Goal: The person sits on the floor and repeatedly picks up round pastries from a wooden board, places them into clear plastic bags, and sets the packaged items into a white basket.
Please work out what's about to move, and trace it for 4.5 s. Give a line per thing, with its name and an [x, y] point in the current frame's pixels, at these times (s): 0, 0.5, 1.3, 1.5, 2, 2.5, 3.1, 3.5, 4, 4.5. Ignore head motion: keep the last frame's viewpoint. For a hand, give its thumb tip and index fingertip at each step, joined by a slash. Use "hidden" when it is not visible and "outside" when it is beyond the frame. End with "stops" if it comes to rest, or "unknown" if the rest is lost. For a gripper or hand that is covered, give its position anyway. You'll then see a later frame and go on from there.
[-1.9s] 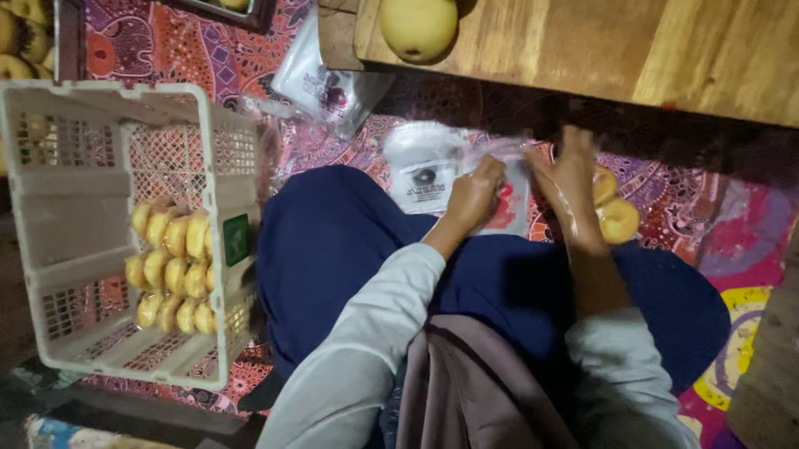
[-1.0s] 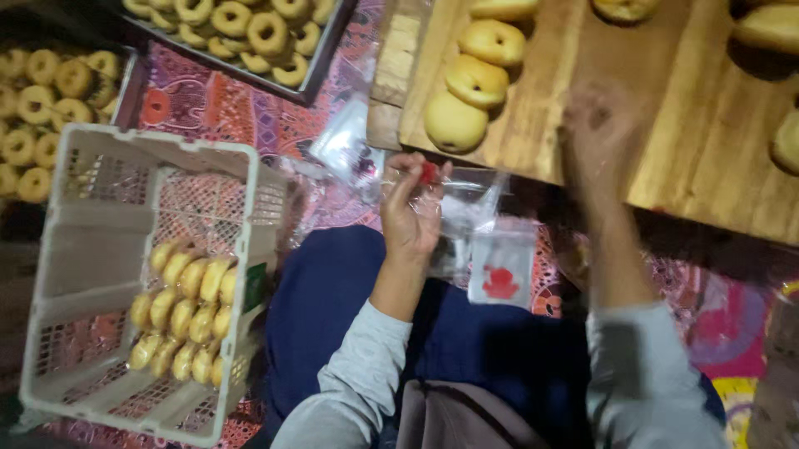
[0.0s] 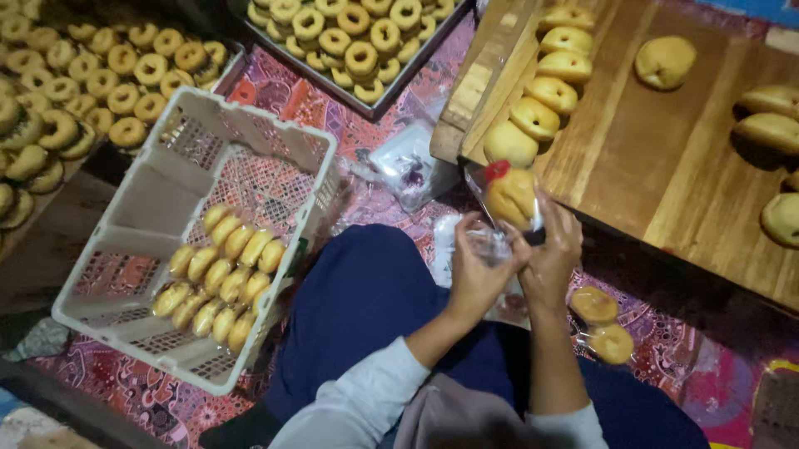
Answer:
round golden pastry: [513, 197] [471, 223] [405, 320] [383, 315] [405, 327] [406, 310] [596, 314] [617, 380] stops
clear plastic bag with red logo: [504, 202] [471, 223] [404, 318] [386, 303] [406, 323] [406, 310] [596, 312] [617, 380] stops
clear plastic bag with red logo: [527, 302] [527, 302] [527, 302] [527, 302] [527, 302] [527, 302] [541, 304] [556, 289] [601, 175] [500, 114]
left hand: [523, 251]/[497, 221] [478, 312]/[478, 272] [374, 301]/[378, 293] [349, 297]/[356, 288] [371, 290]/[386, 296] [384, 315]/[384, 317] [525, 297]/[535, 283] [546, 249]/[544, 231] [596, 162]/[591, 152] [461, 104]/[486, 101]
right hand: [501, 226]/[535, 188] [482, 257]/[492, 215] [386, 297]/[377, 277] [417, 290]/[422, 260] [426, 298]/[409, 291] [433, 310]/[438, 312] [609, 306]/[619, 296] [591, 281]/[593, 268] [610, 198]/[604, 195] [624, 108]/[674, 87]

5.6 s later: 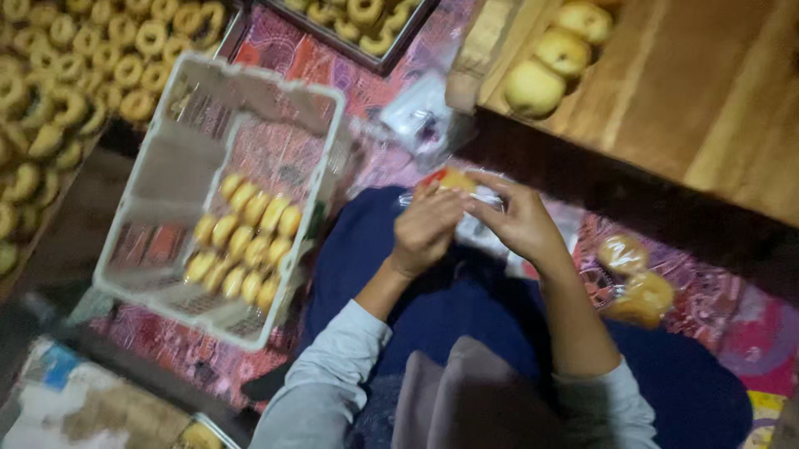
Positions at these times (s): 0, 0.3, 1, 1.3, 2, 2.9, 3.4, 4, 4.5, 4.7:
round golden pastry: [632, 313] [632, 313] [632, 313] [632, 313] [632, 313] [622, 310] [450, 182] hidden hidden hidden
clear plastic bag with red logo: [632, 313] [632, 313] [632, 313] [632, 313] [632, 313] [622, 310] [450, 182] hidden hidden hidden
round golden pastry: [449, 186] [394, 264] [417, 254] [416, 274] [589, 249] [570, 229] [408, 175] hidden hidden hidden
clear plastic bag with red logo: [447, 187] [395, 253] [412, 249] [414, 268] [589, 246] [571, 229] [401, 176] hidden hidden hidden
left hand: [461, 211]/[469, 206] [379, 228]/[389, 224] [403, 256]/[398, 240] [396, 236]/[404, 238] [559, 244]/[552, 239] [561, 216]/[543, 207] [401, 176]/[406, 164] [269, 128]/[287, 130] [352, 159]/[343, 168] [341, 148]/[324, 145]
right hand: [470, 207]/[470, 179] [405, 251]/[406, 245] [434, 269]/[430, 238] [441, 241]/[424, 240] [586, 261]/[582, 254] [624, 315]/[634, 297] [405, 187]/[407, 138] [302, 198]/[268, 178] [530, 226]/[527, 225] [742, 303]/[769, 314]

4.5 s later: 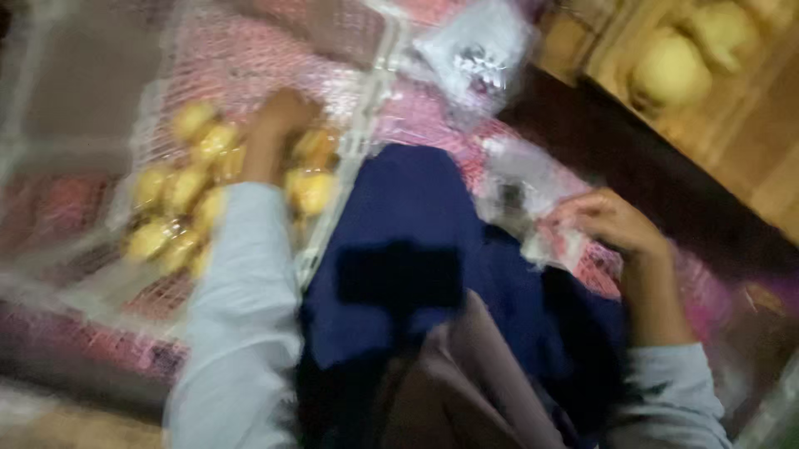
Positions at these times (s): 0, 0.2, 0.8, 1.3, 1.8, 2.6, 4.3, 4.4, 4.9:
round pastry in clear wrapper: [670, 276] [670, 276] [612, 215] [208, 103] [274, 102] [283, 103] stops
round filled pastry: hidden hidden hidden hidden hidden hidden outside outside [694, 164]
clear plastic bag with dark logo: [514, 190] [514, 190] [514, 190] hidden hidden [493, 166] [681, 176] [682, 166] [684, 157]
left hand: [357, 97]/[333, 104] [336, 77]/[306, 65] [205, 100]/[193, 96] [200, 106]/[199, 113] [278, 84]/[283, 86] [491, 143]/[491, 137] [651, 133]/[653, 130] [643, 108]/[657, 120] [625, 108]/[659, 104]
right hand: [575, 213]/[566, 209] [705, 282]/[716, 288] [608, 215]/[611, 200] [250, 112]/[207, 103] [310, 127]/[301, 123] [597, 261]/[593, 253] [797, 159]/outside outside [649, 193]/[723, 174]

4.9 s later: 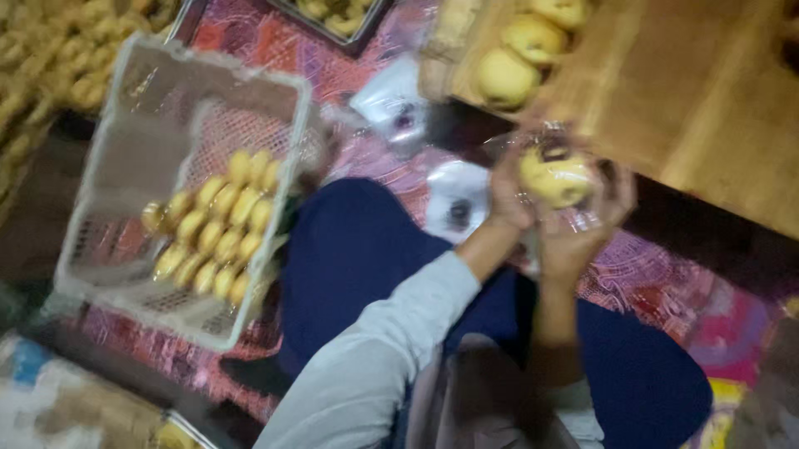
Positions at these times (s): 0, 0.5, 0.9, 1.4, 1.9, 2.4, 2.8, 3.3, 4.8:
round filled pastry: [556, 175] [441, 208] [350, 289] [350, 285] [357, 276] [355, 272] [377, 247] [528, 239] [577, 256]
clear plastic bag with dark logo: [556, 171] [455, 202] [363, 275] [368, 271] [363, 269] [356, 266] [379, 244] [531, 236] [577, 256]
clear plastic bag with dark logo: [457, 203] [457, 203] [457, 203] [457, 203] [457, 203] [457, 203] [457, 203] [464, 211] [477, 226]
left hand: [512, 141]/[545, 133] [475, 281]/[470, 233] [347, 252]/[356, 245] [341, 259]/[348, 252] [317, 246]/[352, 245] [338, 249]/[347, 248] [342, 244]/[344, 253] [503, 208]/[500, 205] [455, 206]/[458, 197]
right hand: [534, 207]/[587, 180] [452, 219]/[467, 190] [372, 265]/[376, 260] [397, 235]/[391, 218] [393, 265]/[387, 252] [362, 257]/[364, 245] [406, 247]/[407, 250] [532, 234]/[546, 226] [498, 222]/[505, 227]

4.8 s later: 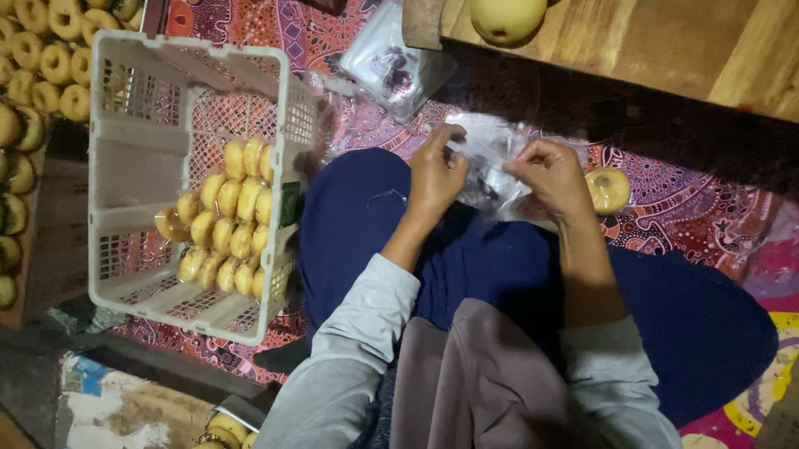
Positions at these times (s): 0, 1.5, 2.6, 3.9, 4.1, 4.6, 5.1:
round filled pastry: hidden outside [529, 204] outside [570, 103] [476, 175] [480, 218]
clear plastic bag with dark logo: [487, 172] [514, 115] [438, 125] [444, 117] [458, 115] [449, 130] [451, 147]
left hand: [458, 154]/[460, 143] [501, 88]/[502, 91] [411, 104]/[425, 105] [420, 88]/[434, 87] [421, 87]/[440, 83] [420, 105]/[432, 102] [421, 111]/[437, 106]
right hand: [510, 165]/[519, 168] outside [538, 222]/[536, 178] [610, 23]/outside [552, 136]/[608, 65] [457, 215]/[491, 135] [465, 256]/[493, 194]

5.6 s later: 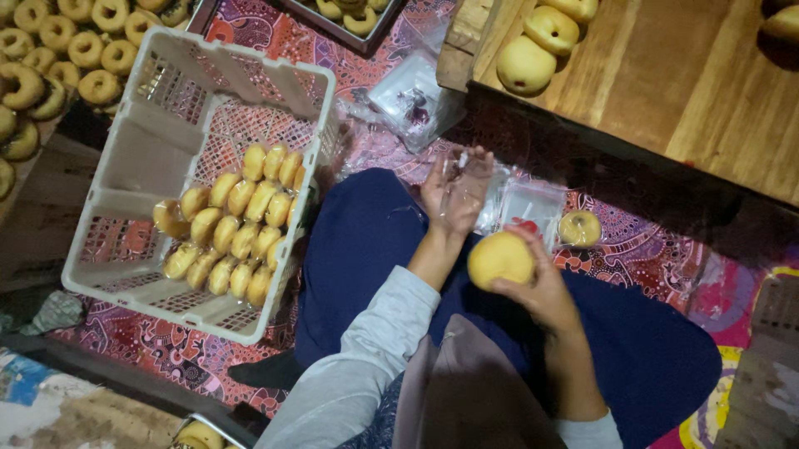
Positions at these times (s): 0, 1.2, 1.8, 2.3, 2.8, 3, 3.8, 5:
round filled pastry: [501, 262] [459, 180] [363, 276] [373, 271] [381, 259] [376, 255] [377, 256] [394, 213]
clear plastic bag with dark logo: [463, 183] [462, 184] [364, 264] [376, 260] [379, 253] [377, 249] [375, 247] [395, 213]
left hand: [438, 153]/[455, 150] [475, 254]/[473, 224] [352, 238]/[356, 234] [353, 242]/[359, 234] [335, 231]/[367, 224] [348, 232]/[368, 231] [348, 228]/[355, 231] [366, 220]/[368, 221]
right hand: [491, 286]/[503, 229] [472, 199]/[484, 168] [370, 252]/[373, 245] [437, 197]/[436, 181] [400, 244]/[392, 232] [396, 231]/[390, 219] [388, 224]/[390, 212] [424, 223]/[428, 217]

